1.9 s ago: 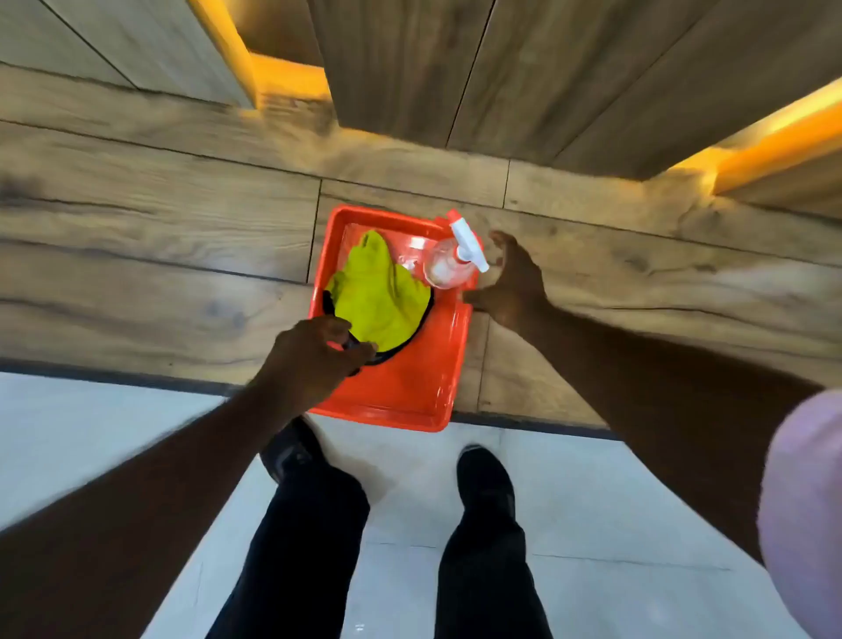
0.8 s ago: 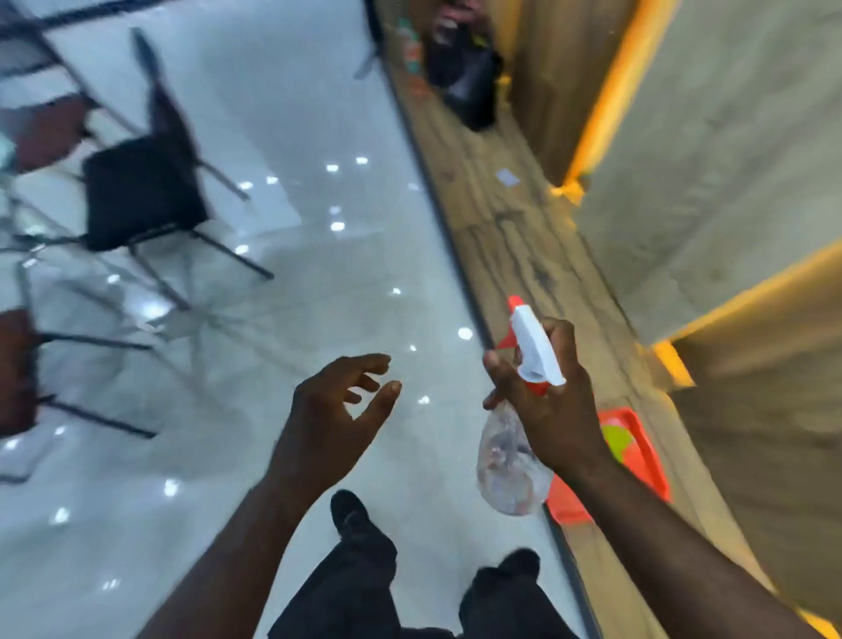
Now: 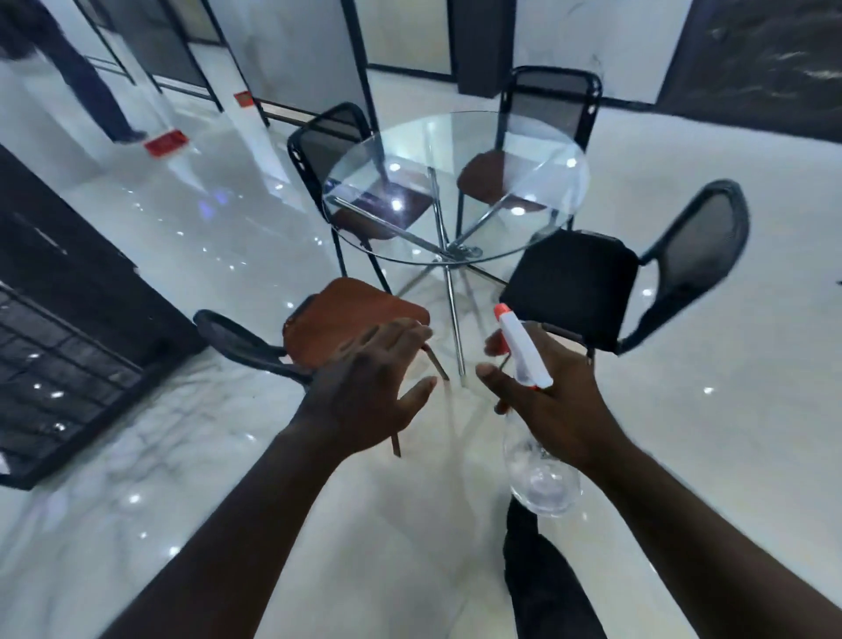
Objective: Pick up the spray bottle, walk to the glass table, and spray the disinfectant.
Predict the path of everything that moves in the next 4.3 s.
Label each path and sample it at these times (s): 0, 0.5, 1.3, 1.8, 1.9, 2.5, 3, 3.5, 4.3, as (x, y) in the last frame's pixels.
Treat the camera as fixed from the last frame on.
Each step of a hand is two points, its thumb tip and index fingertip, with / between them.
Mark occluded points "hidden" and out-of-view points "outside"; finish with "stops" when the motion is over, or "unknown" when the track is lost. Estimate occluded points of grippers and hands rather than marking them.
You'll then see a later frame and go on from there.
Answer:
clear spray bottle with white and red trigger head: (534, 437) (481, 273) (442, 224) (431, 219) (421, 215) (383, 197) (397, 187) (484, 221) (465, 245)
left hand: (434, 371)/(427, 323) (404, 270)/(392, 251) (387, 267)/(378, 249) (378, 245)/(356, 240) (370, 242)/(338, 236) (368, 238)/(335, 222) (372, 229)/(361, 217) (426, 269)/(413, 254) (413, 278)/(395, 263)
right hand: (482, 352)/(490, 337) (443, 233)/(453, 232) (415, 209)/(419, 207) (401, 204)/(405, 201) (392, 202)/(398, 200) (357, 177)/(361, 178) (378, 159)/(383, 163) (459, 197)/(462, 200) (428, 225)/(436, 227)

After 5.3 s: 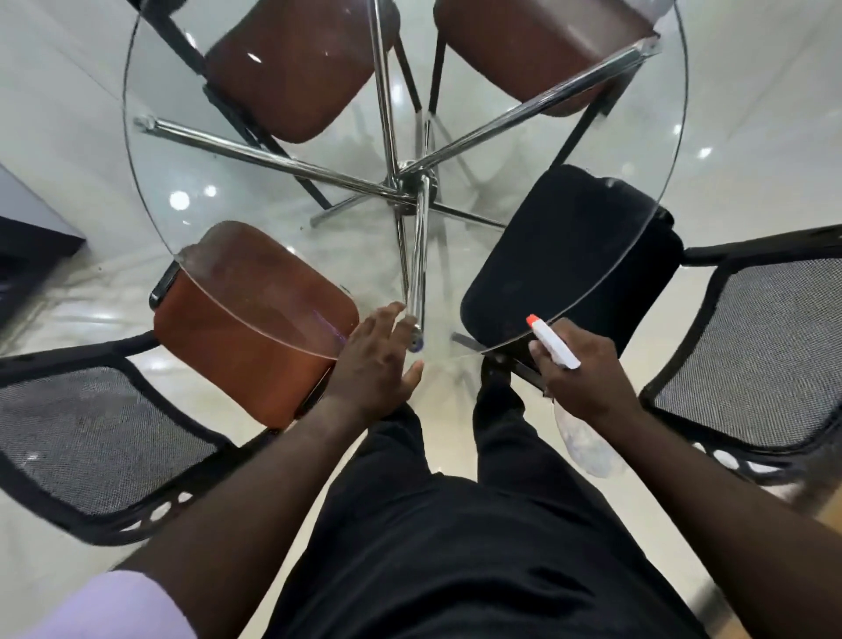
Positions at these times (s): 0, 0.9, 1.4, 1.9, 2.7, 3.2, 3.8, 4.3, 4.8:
clear spray bottle with white and red trigger head: (576, 418) (449, 216) (452, 204) (651, 298) (717, 303) (654, 162) (737, 284) (658, 378) outside
left hand: (416, 369)/(407, 324) (343, 253)/(319, 212) (362, 235)/(345, 196) (506, 293)/(488, 252) (555, 271)/(531, 226) (535, 238)/(508, 197) (566, 305)/(561, 263) (514, 340)/(516, 317) outside
right hand: (535, 343)/(550, 357) (364, 137)/(381, 149) (391, 120)/(401, 133) (603, 222)/(621, 236) (670, 221)/(687, 237) (585, 89)/(585, 101) (679, 207)/(691, 222) (634, 281)/(644, 297) outside

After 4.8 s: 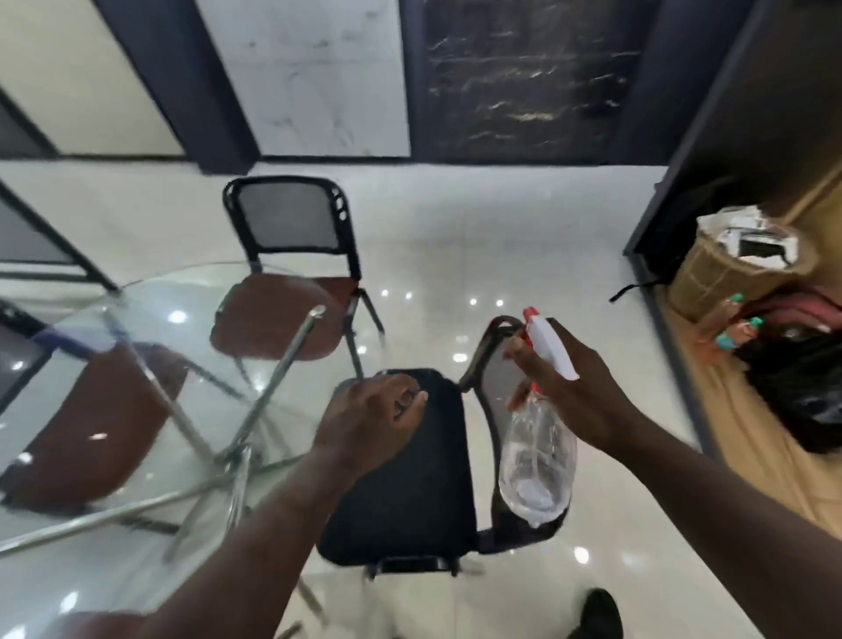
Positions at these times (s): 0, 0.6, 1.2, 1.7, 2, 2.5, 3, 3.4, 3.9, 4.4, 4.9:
clear spray bottle with white and red trigger head: (538, 436) outside (753, 175) (590, 137) (489, 147) (383, 192) (325, 235) (326, 241) (332, 227) (305, 226) (233, 248)
left hand: (424, 394)/(415, 392) (785, 289)/(768, 280) (669, 171)/(641, 169) (533, 143)/(512, 148) (455, 164)/(439, 173) (362, 241)/(343, 259) (363, 298)/(334, 326) (366, 301)/(336, 326) (350, 293)/(326, 319) (321, 283)/(290, 305) (276, 309)/(246, 339)
right hand: (511, 340)/(514, 339) outside (719, 128)/(711, 138) (554, 119)/(547, 123) (463, 143)/(454, 145) (350, 203)/(347, 209) (299, 266)/(299, 261) (310, 273)/(307, 268) (310, 261)/(311, 252) (279, 247)/(279, 243) (199, 277)/(201, 273)

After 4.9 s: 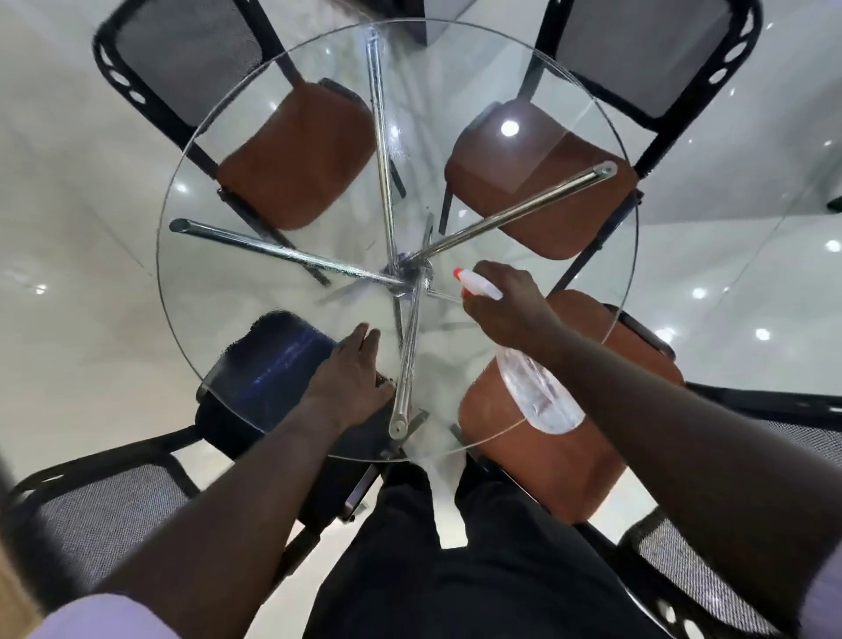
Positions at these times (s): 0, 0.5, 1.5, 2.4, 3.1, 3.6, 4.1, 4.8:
clear spray bottle with white and red trigger head: (524, 365) (546, 364) (639, 450) (614, 296) (653, 462) (666, 310) (664, 390) outside
left hand: (393, 378)/(372, 323) (420, 397)/(404, 345) (488, 403)/(484, 349) (477, 373)/(467, 321) (505, 427)/(517, 392) (527, 305)/(527, 263) (504, 394)/(504, 352) (558, 595)/(541, 533)
right hand: (471, 296)/(481, 301) (505, 292)/(510, 299) (610, 387)/(610, 388) (579, 240)/(580, 242) (629, 388)/(629, 389) (640, 236)/(638, 245) (641, 322)/(636, 324) (745, 638)/(738, 612)

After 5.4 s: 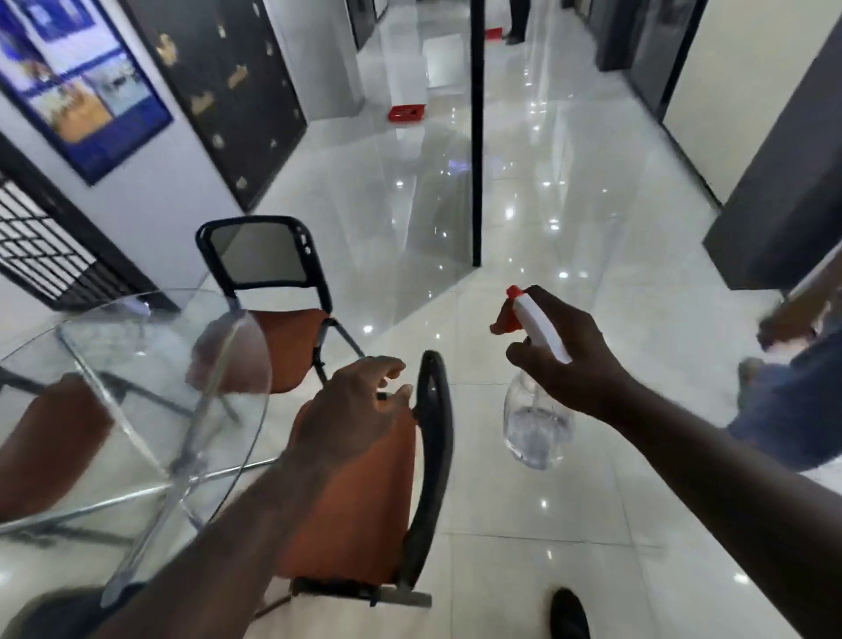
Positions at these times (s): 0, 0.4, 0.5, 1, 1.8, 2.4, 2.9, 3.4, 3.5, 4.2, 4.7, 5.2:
clear spray bottle with white and red trigger head: (534, 391) (667, 279) (630, 248) (498, 153) (322, 168) (251, 235) (240, 254) (229, 240) (229, 237) (186, 257) (172, 267) (182, 249)
left hand: (426, 380)/(420, 359) (530, 263)/(520, 254) (519, 245)/(508, 238) (424, 177)/(416, 176) (271, 205)/(262, 210) (242, 289)/(225, 301) (237, 301)/(217, 320) (235, 298)/(201, 318) (233, 300)/(196, 319) (221, 315)/(183, 338) (213, 315)/(174, 337) (179, 310)/(141, 329)
right hand: (529, 341)/(518, 322) (618, 229)/(617, 223) (594, 210)/(594, 206) (480, 135)/(465, 123) (293, 171)/(285, 174) (222, 254)/(223, 256) (215, 278)/(211, 279) (207, 262)/(201, 259) (210, 261)/(200, 255) (146, 275)/(147, 280) (133, 284)/(130, 289) (149, 267)/(149, 267)

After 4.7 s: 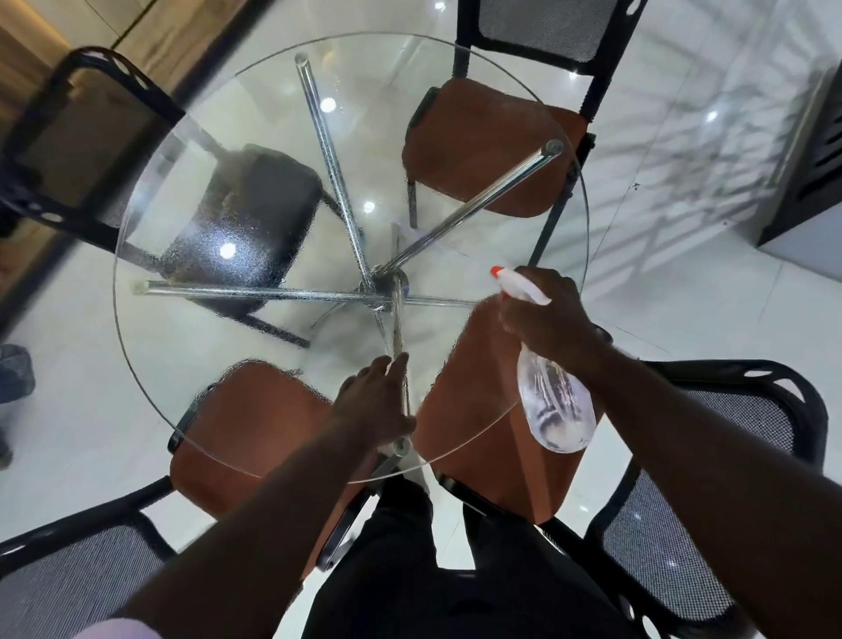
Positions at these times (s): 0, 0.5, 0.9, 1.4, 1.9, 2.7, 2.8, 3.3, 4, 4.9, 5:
clear spray bottle with white and red trigger head: (546, 370) (629, 387) (611, 290) (557, 219) (517, 250) (258, 345) (230, 364) (298, 460) (436, 318) (511, 564) (480, 609)
left hand: (414, 420)/(403, 348) (460, 359)/(449, 294) (452, 315)/(437, 257) (417, 289)/(399, 235) (374, 297)/(358, 246) (217, 416)/(216, 394) (212, 430)/(213, 414) (216, 433)/(222, 436) (323, 342)/(319, 323) (352, 507)/(352, 479) (325, 541)/(328, 510)
right hand: (503, 299)/(506, 289) (593, 313)/(595, 312) (568, 220)/(562, 214) (519, 147)/(514, 129) (481, 189)/(475, 177) (200, 304)/(208, 302) (177, 325)/(187, 323) (261, 418)/(261, 419) (387, 252)/(396, 253) (453, 486)/(445, 478) (422, 525)/(416, 513)

